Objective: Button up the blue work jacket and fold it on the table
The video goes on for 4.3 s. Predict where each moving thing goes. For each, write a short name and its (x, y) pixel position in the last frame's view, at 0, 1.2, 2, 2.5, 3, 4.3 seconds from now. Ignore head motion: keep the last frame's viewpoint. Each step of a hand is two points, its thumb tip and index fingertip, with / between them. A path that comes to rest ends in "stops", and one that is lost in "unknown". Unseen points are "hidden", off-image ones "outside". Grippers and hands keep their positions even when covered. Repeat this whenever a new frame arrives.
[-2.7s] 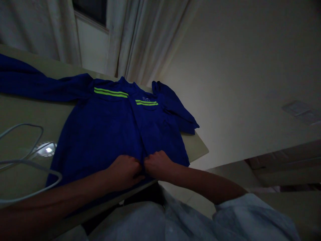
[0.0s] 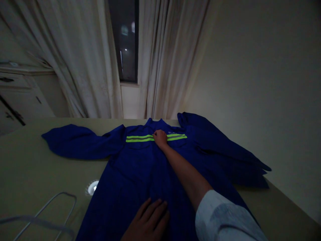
blue work jacket with neon stripes: (150, 173) (146, 176) (148, 175) (142, 182) (152, 187) (161, 157)
left hand: (163, 240)/(173, 211) outside/(175, 212) outside/(176, 215) unknown
right hand: (154, 135)/(154, 135) (156, 135)/(154, 134) (154, 137)/(152, 136) (154, 136)/(153, 135) (156, 144)/(156, 136) (172, 136)/(165, 132)

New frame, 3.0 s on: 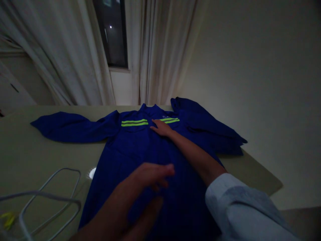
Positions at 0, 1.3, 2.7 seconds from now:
blue work jacket with neon stripes: (148, 154) (156, 136) (150, 153)
left hand: (148, 201)/(154, 165) (137, 120)/(141, 119) unknown
right hand: (151, 127)/(150, 119) (165, 120)/(159, 116) (150, 132)/(153, 123)

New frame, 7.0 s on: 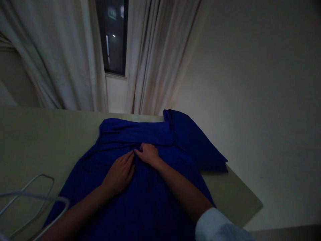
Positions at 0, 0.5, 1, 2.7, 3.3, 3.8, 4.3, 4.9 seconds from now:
blue work jacket with neon stripes: (136, 169) (139, 177) (135, 178) (135, 139) (128, 159) (134, 194) (143, 206) (211, 161)
left hand: (135, 165)/(136, 155) (140, 166)/(143, 157) (128, 172)/(133, 159) unknown
right hand: (137, 149)/(141, 150) (142, 153)/(143, 148) (140, 159)/(137, 152) (171, 123)/(176, 114) (169, 173)/(163, 170) (187, 178)/(190, 169) (194, 183)/(188, 175) (222, 107)/(220, 107)

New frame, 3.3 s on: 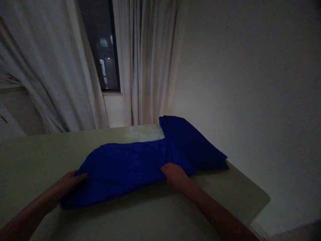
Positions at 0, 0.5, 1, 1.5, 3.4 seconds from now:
blue work jacket with neon stripes: (128, 169) (135, 202) (141, 210) (203, 158) (177, 172)
right hand: (168, 177)/(163, 175) (185, 179)/(188, 170) (189, 182)/(185, 176) (206, 106)/(206, 106) (201, 167)/(205, 159)

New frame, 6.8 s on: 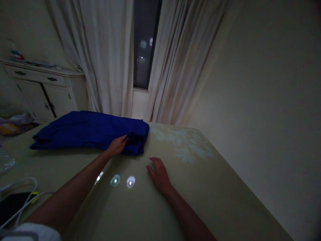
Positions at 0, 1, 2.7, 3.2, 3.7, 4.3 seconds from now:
blue work jacket with neon stripes: (93, 130) (134, 169) (156, 192) (166, 183) (171, 185) (167, 192)
left hand: (129, 139)/(131, 139) (154, 206)/(160, 173) unknown
right hand: (149, 165)/(149, 158) (173, 160)/(172, 160) (236, 212)/(234, 213) (215, 180)/(214, 177) (227, 189)/(226, 187) (202, 176)/(204, 161)

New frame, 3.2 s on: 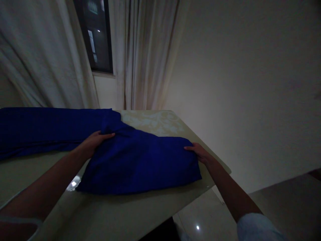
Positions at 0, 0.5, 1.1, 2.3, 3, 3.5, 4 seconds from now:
blue work jacket with neon stripes: (143, 162) (148, 162) (146, 169) (150, 177) (186, 175) (145, 156) (124, 147)
left hand: (118, 131)/(115, 133) (98, 178)/(106, 177) (126, 138)/(118, 132) outside/(212, 240) (197, 114)/(193, 107) unknown
right hand: (183, 147)/(183, 145) (192, 151)/(192, 150) (175, 147)/(176, 135) (189, 181)/(199, 156) (232, 158)/(223, 118) unknown

